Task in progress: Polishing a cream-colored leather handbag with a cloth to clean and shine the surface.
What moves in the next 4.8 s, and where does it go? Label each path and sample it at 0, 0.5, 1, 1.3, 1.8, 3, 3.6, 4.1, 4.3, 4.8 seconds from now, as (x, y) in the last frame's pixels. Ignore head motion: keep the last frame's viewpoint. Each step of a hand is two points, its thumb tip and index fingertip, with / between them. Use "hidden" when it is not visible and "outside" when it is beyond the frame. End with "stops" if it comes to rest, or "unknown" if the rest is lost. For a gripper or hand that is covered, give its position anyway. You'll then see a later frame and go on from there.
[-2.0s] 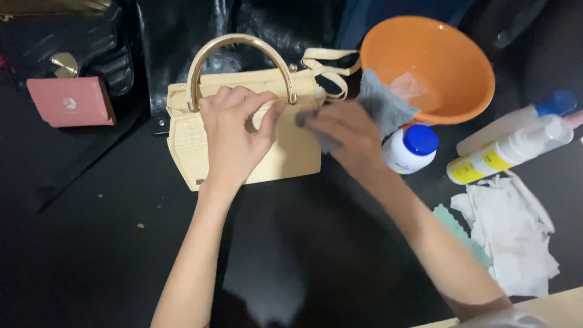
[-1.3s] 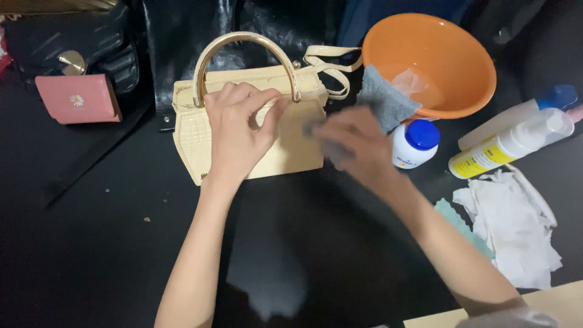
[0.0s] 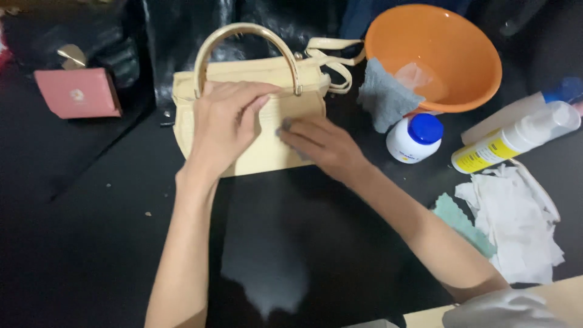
cream leather handbag with gold handles: (255, 120) (255, 121) (257, 120) (251, 120) (257, 120) (265, 117) (264, 117) (269, 116) stops
small gray-mauve polishing cloth: (295, 137) (293, 134) (283, 175) (270, 103) (267, 159) (228, 165) (211, 173) (279, 171) (309, 164) (350, 149)
left hand: (267, 96)/(280, 92) (268, 95)/(281, 96) (267, 94)/(283, 93) (216, 79)/(247, 49) (139, 51)/(177, 30) (152, 76)/(203, 46) (131, 80)/(199, 46) (227, 115)/(207, 63) (225, 116)/(207, 64) (230, 120)/(206, 80)
right hand: (289, 143)/(278, 135) (297, 146)/(285, 138) (284, 182)/(276, 176) (272, 110)/(264, 100) (281, 166)/(264, 162) (237, 173)/(227, 166) (218, 186)/(209, 184) (294, 182)/(277, 177) (324, 177)/(307, 171) (353, 124)/(342, 86)

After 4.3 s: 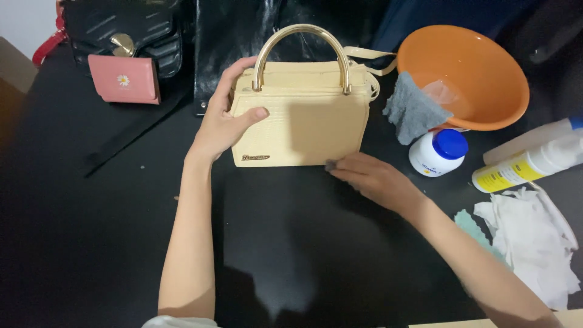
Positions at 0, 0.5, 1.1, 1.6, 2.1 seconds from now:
cream leather handbag with gold handles: (301, 117) (299, 121) (299, 176) (304, 172) (308, 171)
small gray-mauve polishing cloth: (333, 167) (376, 156) (393, 220) (388, 202) (404, 240)
left hand: (267, 111)/(256, 62) (270, 116)/(253, 76) (256, 229)/(274, 222) (303, 277)/(306, 228) (253, 186)/(242, 158)
right hand: (347, 181)/(331, 173) (381, 132)/(374, 95) (377, 187)/(371, 168) (370, 170)/(375, 149) (373, 208)/(367, 199)

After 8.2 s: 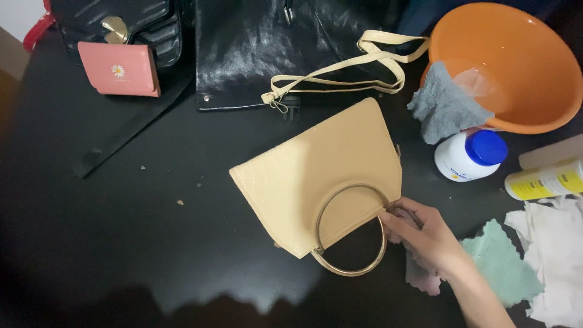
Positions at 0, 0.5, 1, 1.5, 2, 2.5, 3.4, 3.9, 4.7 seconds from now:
small gray-mauve polishing cloth: (418, 260) (419, 261) (422, 256) (394, 204) (465, 228) (338, 166) (330, 136) (281, 134) (271, 157)
right hand: (383, 216)/(372, 212) (383, 216)/(371, 211) (399, 211)/(392, 206) (373, 208)/(367, 185) (451, 221)/(457, 171) (301, 197)/(294, 167) (325, 156)/(312, 140) (280, 166)/(261, 147) (263, 193)/(240, 177)

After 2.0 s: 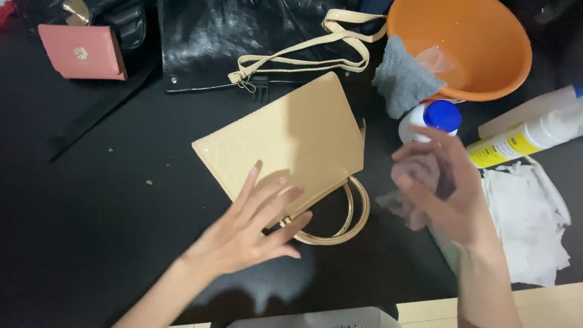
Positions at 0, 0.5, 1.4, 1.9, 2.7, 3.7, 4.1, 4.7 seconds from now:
small gray-mauve polishing cloth: (414, 187) (298, 136) (289, 108) (241, 105) (232, 129) (293, 93) (317, 139) (267, 122)
left hand: (305, 256)/(300, 213) (241, 165)/(210, 121) (249, 190)/(221, 133) (249, 188)/(220, 131) (247, 190)/(222, 135) (246, 189)/(222, 132) (248, 189)/(222, 132) (241, 185)/(222, 125)
right hand: (401, 181)/(407, 134) (263, 168)/(255, 138) (286, 127)/(273, 113) (241, 137)/(221, 119) (226, 166)/(202, 150) (292, 110)/(279, 86) (332, 143)/(322, 130) (252, 113)/(239, 111)

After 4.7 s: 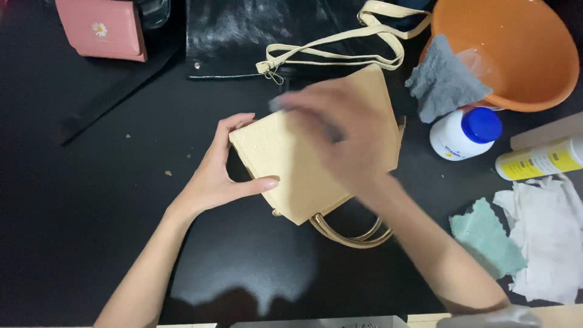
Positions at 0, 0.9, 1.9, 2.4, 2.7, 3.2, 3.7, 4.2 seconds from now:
cream leather handbag with gold handles: (319, 145) (320, 147) (317, 146) (316, 145) (319, 135) (319, 127) stops
small gray-mauve polishing cloth: (314, 120) hidden (305, 92) (270, 101) (287, 85) (249, 63) (248, 77) (254, 116)
left hand: (273, 184)/(255, 118) (270, 182)/(256, 132) (273, 181)/(254, 122) (204, 135)/(201, 144) (251, 137)/(246, 139) (245, 116)/(246, 86) (248, 135)/(244, 86) (245, 142)/(246, 88)
right hand: (299, 109)/(285, 106) (250, 142)/(232, 129) (304, 119)/(290, 97) (283, 119)/(269, 110) (294, 90)/(280, 79) (259, 73)/(248, 75) (272, 102)/(260, 96) (273, 129)/(258, 127)

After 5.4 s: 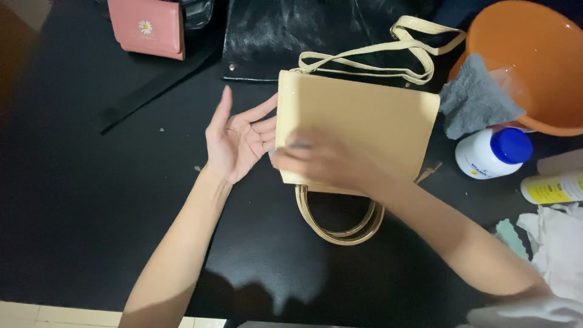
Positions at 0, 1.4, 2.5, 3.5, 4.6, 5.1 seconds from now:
small gray-mauve polishing cloth: (297, 146) (290, 76) (320, 84) hidden hidden (342, 124)
left hand: (226, 94)/(286, 95) (281, 113)/(293, 105) (296, 134)/(289, 107) (281, 116)/(291, 104) (294, 127)/(292, 109) (293, 126)/(290, 108)
right hand: (284, 162)/(278, 166) (305, 73)/(284, 73) (326, 93)/(314, 92) (323, 154)/(313, 150) (329, 156)/(313, 151) (329, 119)/(322, 119)

